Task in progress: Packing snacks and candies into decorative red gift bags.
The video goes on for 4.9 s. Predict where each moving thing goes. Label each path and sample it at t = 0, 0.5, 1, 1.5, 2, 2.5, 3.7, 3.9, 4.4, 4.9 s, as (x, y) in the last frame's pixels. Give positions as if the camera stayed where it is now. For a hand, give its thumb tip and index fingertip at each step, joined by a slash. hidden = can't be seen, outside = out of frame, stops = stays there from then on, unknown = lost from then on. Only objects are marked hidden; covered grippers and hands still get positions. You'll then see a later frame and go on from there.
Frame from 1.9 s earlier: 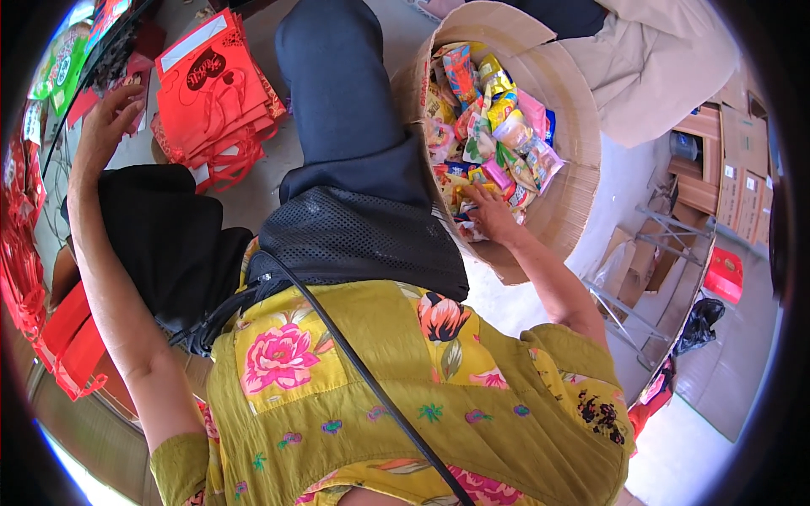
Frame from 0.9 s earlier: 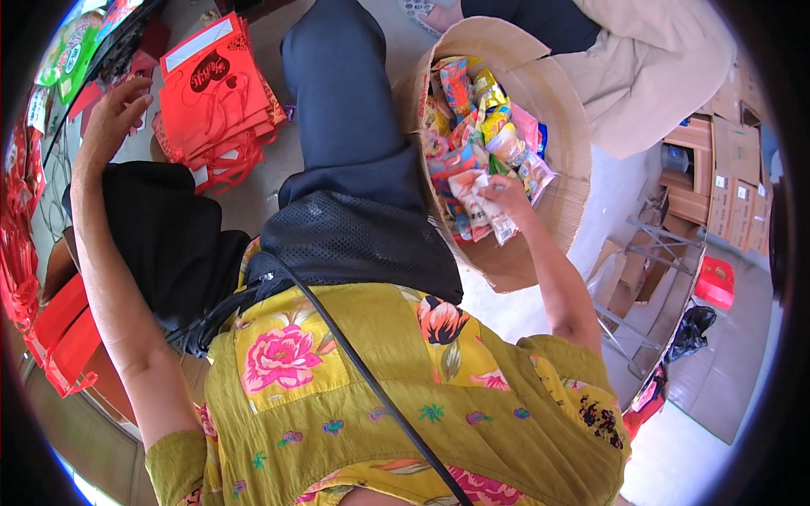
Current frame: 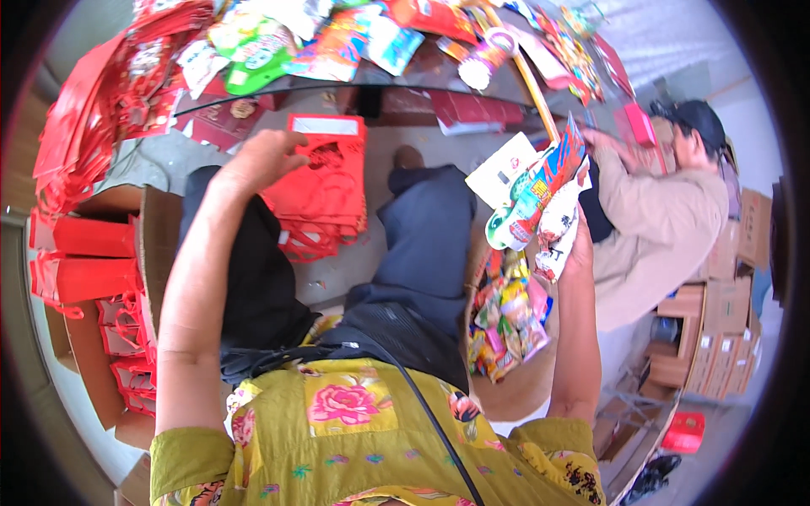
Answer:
bunch of red, blue and white snack packets: (537, 192) outside outside (342, 24) hidden hidden hidden hidden hidden hidden
bunch of white, purple and yellow snack packets: hidden hidden hidden hidden hidden (445, 291) (539, 259) (511, 221) outside (316, 18)
left hand: (300, 160)/(301, 143) (318, 162)/(316, 144) (328, 155)/(330, 132) (343, 138)/(346, 110) (314, 148)/(322, 131) (300, 151)/(308, 137) (303, 159)/(311, 142) (306, 162)/(310, 143) (315, 161)/(315, 143) (318, 155)/(319, 133)
right hand: (573, 198)/(561, 189) outside outside (496, 106)/(492, 93) (515, 284)/(516, 278) (455, 289)/(468, 275) (557, 264)/(543, 254) (543, 222)/(522, 209) (438, 1)/(405, 4) (397, 110)/(383, 107)

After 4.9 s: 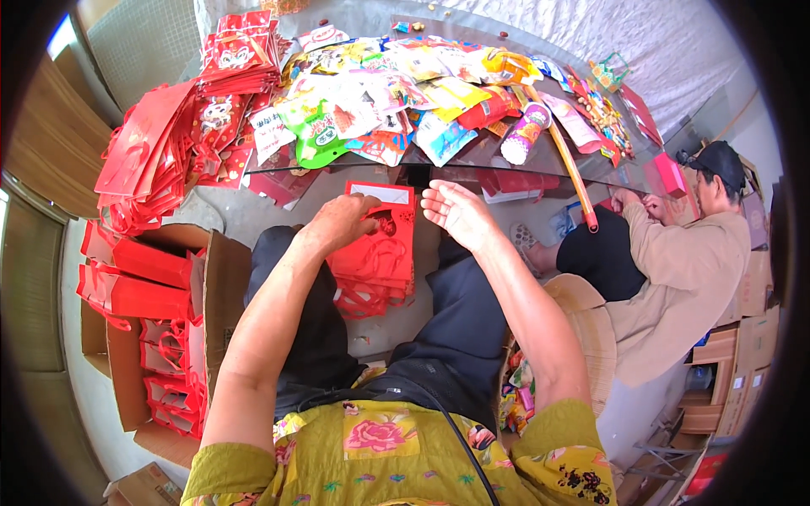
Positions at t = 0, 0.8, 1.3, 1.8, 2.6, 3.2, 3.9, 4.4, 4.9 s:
red gift bag with heart design: (377, 233) (377, 233) (378, 232) (370, 231) (387, 230) (394, 243) (393, 251) (384, 251) (384, 248)
left hand: (373, 224)/(374, 204) (324, 251)/(329, 234) (365, 261)/(377, 235) (356, 253)/(353, 242) (369, 228)/(371, 229) (387, 189)/(397, 187) (397, 212)/(406, 191) (394, 229)/(384, 198) (385, 212)/(386, 184)
right hand: (443, 186)/(431, 183) (451, 180)/(441, 176) (462, 179)/(448, 175) (461, 178)/(451, 174) (440, 187)/(431, 189) (404, 221)/(408, 205) (423, 205)/(417, 195) (410, 213)/(412, 198) (399, 226)/(400, 217)

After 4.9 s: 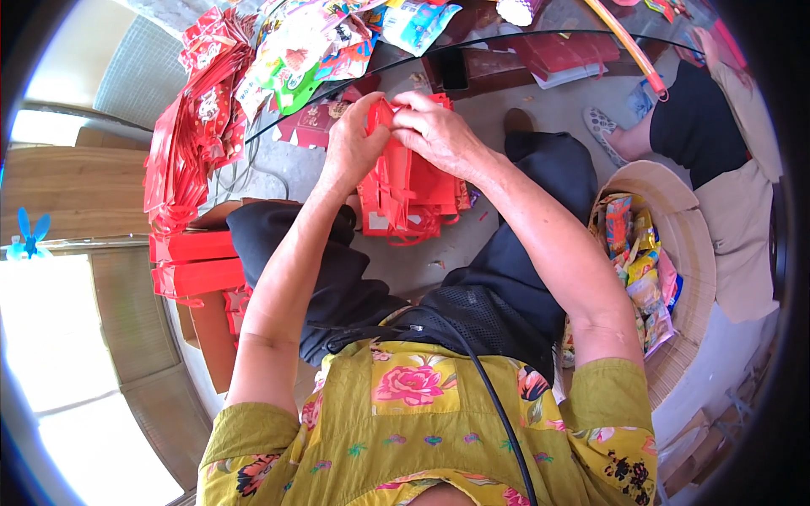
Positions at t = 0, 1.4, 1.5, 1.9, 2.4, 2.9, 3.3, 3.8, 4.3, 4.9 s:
red gift bag with heart design: (397, 164) (392, 160) (382, 160) (384, 171) (413, 154) (425, 166) (441, 182) (442, 183) (417, 161) (404, 145)
left hand: (384, 127)/(379, 97) (336, 122)/(333, 121) (332, 119)/(326, 120) (355, 143)/(344, 137) (431, 237)/(426, 225) (331, 132)/(305, 96) (300, 128)/(341, 127) (317, 127)/(355, 127) (321, 139)/(358, 140) (314, 151)/(348, 145)
right hand: (399, 137)/(399, 126) (394, 123)/(385, 98) (391, 115)/(377, 95) (390, 156)/(379, 145) (394, 154)/(385, 137) (409, 182)/(399, 171) (438, 200)/(428, 193) (439, 210)/(430, 205) (437, 119)/(432, 114) (449, 86)/(455, 70)

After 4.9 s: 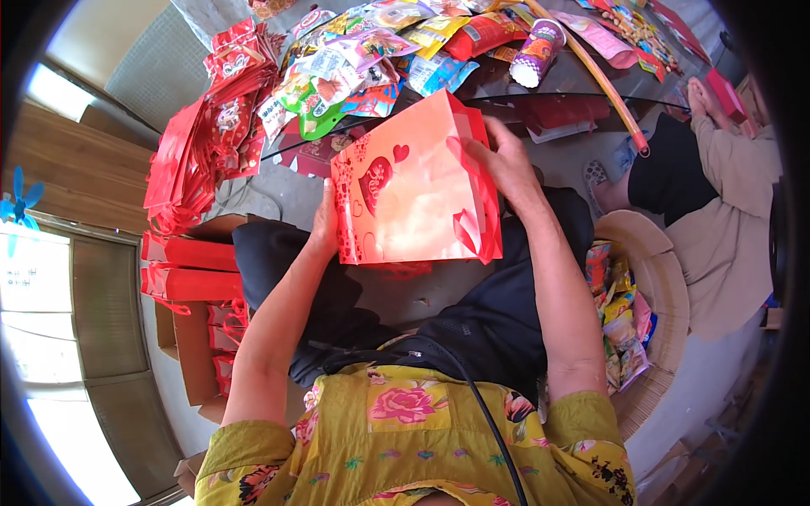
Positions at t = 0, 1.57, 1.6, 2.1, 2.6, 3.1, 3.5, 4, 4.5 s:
red gift bag with heart design: (413, 185) (412, 193) (410, 190) (406, 179) (398, 181) (397, 203) stops
left hand: (326, 179)/(356, 178) (365, 148)/(364, 147) (363, 149)/(362, 146) (397, 158)/(372, 123) (375, 164)/(361, 128) (367, 163)/(366, 150) (369, 159)/(369, 147) (372, 162)/(373, 147) (375, 159)/(376, 148)
right hand: (463, 136)/(468, 122) (426, 157)/(439, 142) (426, 157)/(438, 142) (420, 165)/(430, 132) (429, 167)/(428, 134) (418, 188)/(410, 159) (406, 191)/(402, 155) (396, 181)/(401, 155) (394, 178)/(402, 155)

